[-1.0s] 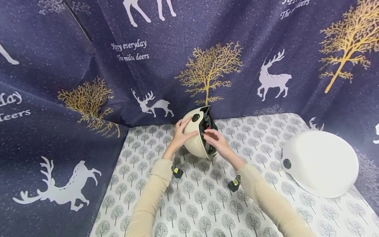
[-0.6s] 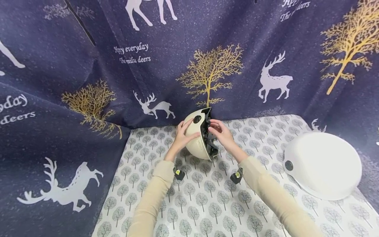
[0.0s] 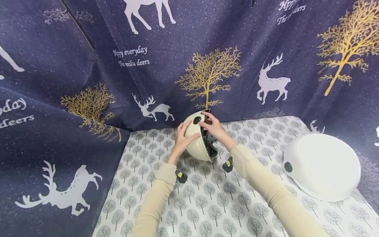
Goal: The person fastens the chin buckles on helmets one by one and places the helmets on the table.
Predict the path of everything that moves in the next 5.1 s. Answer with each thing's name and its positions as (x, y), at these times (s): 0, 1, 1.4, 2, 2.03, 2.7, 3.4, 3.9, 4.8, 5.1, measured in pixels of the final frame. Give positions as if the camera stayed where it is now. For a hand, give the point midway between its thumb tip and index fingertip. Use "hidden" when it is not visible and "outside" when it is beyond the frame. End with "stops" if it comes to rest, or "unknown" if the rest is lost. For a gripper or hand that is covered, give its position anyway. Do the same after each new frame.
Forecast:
cream helmet: (198, 136) (188, 131) (191, 131) (195, 131) (195, 131) (195, 132) (199, 134) (198, 135) (201, 137) (199, 139)
left hand: (195, 126) (185, 123) (186, 122) (193, 122) (193, 122) (192, 123) (198, 125) (190, 129) (187, 137) (182, 139)
right hand: (200, 116) (199, 119) (204, 119) (210, 121) (210, 121) (207, 113) (201, 118) unknown

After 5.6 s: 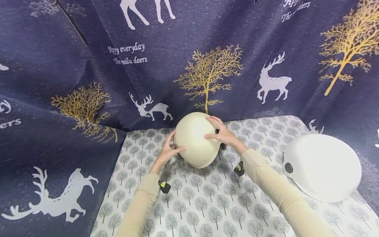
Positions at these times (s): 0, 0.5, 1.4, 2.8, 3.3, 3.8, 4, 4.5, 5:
cream helmet: (198, 140) (203, 142) (207, 144) (207, 146) (200, 147) (188, 149) (183, 150) (173, 150) (174, 150)
left hand: (179, 139) (185, 140) (189, 142) (189, 144) (181, 146) (168, 148) (164, 149) (153, 148) (154, 142)
right hand: (205, 127) (210, 127) (215, 129) (214, 132) (205, 133) (192, 134) (189, 135) (179, 136) (181, 135)

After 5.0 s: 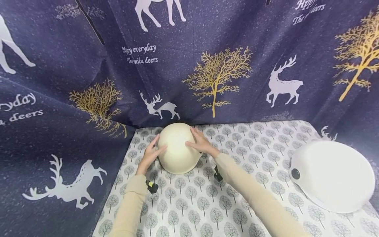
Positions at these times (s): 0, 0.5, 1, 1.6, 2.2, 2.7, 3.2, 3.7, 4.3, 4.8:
white helmet: (333, 176) (333, 176) (333, 176) (333, 176) (333, 176) (334, 174) (335, 175) (334, 174) (317, 165) (299, 160)
left hand: (161, 140) (189, 136) (220, 135) (261, 142) (290, 153) (304, 164) (315, 169) (315, 170) (298, 160) (282, 153)
right hand: (188, 134) (215, 133) (253, 132) (300, 135) (337, 141) (349, 148) (350, 148) (352, 150) (333, 143) (317, 141)

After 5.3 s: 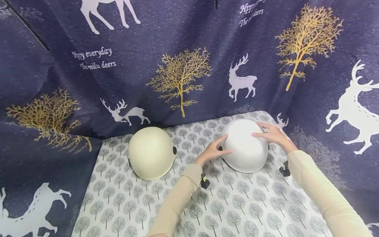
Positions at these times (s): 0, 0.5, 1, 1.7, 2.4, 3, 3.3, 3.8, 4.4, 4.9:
white helmet: (245, 145) (239, 145) (238, 145) (229, 143) (225, 141) (223, 138) (222, 136) (221, 132) (219, 132) (222, 132)
left hand: (230, 143) (219, 142) (217, 143) (210, 138) (207, 134) (207, 129) (206, 125) (206, 122) (203, 120) (209, 119)
right hand: (255, 128) (249, 127) (247, 127) (242, 126) (240, 125) (238, 122) (236, 120) (235, 119) (232, 120) (232, 119)

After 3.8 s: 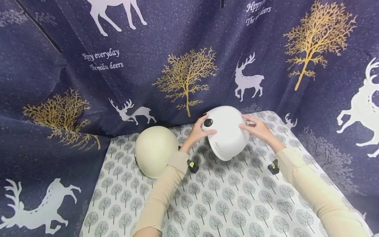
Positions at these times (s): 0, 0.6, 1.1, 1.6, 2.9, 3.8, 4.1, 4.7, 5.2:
left hand: (211, 122) (209, 120) (214, 119) (217, 120) (216, 123) (219, 128) (215, 129) (223, 131) (228, 133)
right hand: (241, 119) (238, 120) (238, 119) (240, 120) (240, 121) (239, 123) (236, 124) (233, 122) (232, 123)

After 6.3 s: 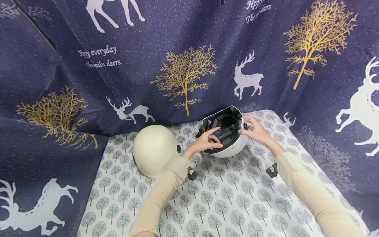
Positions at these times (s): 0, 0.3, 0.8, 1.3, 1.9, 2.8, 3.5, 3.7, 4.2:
left hand: (221, 136) (211, 134) (199, 129) (200, 132) (199, 133) (196, 132) (192, 127) (193, 129) (195, 130)
right hand: (241, 124) (241, 126) (242, 128) (244, 129) (243, 133) (235, 127) (210, 131) (206, 135) (203, 135)

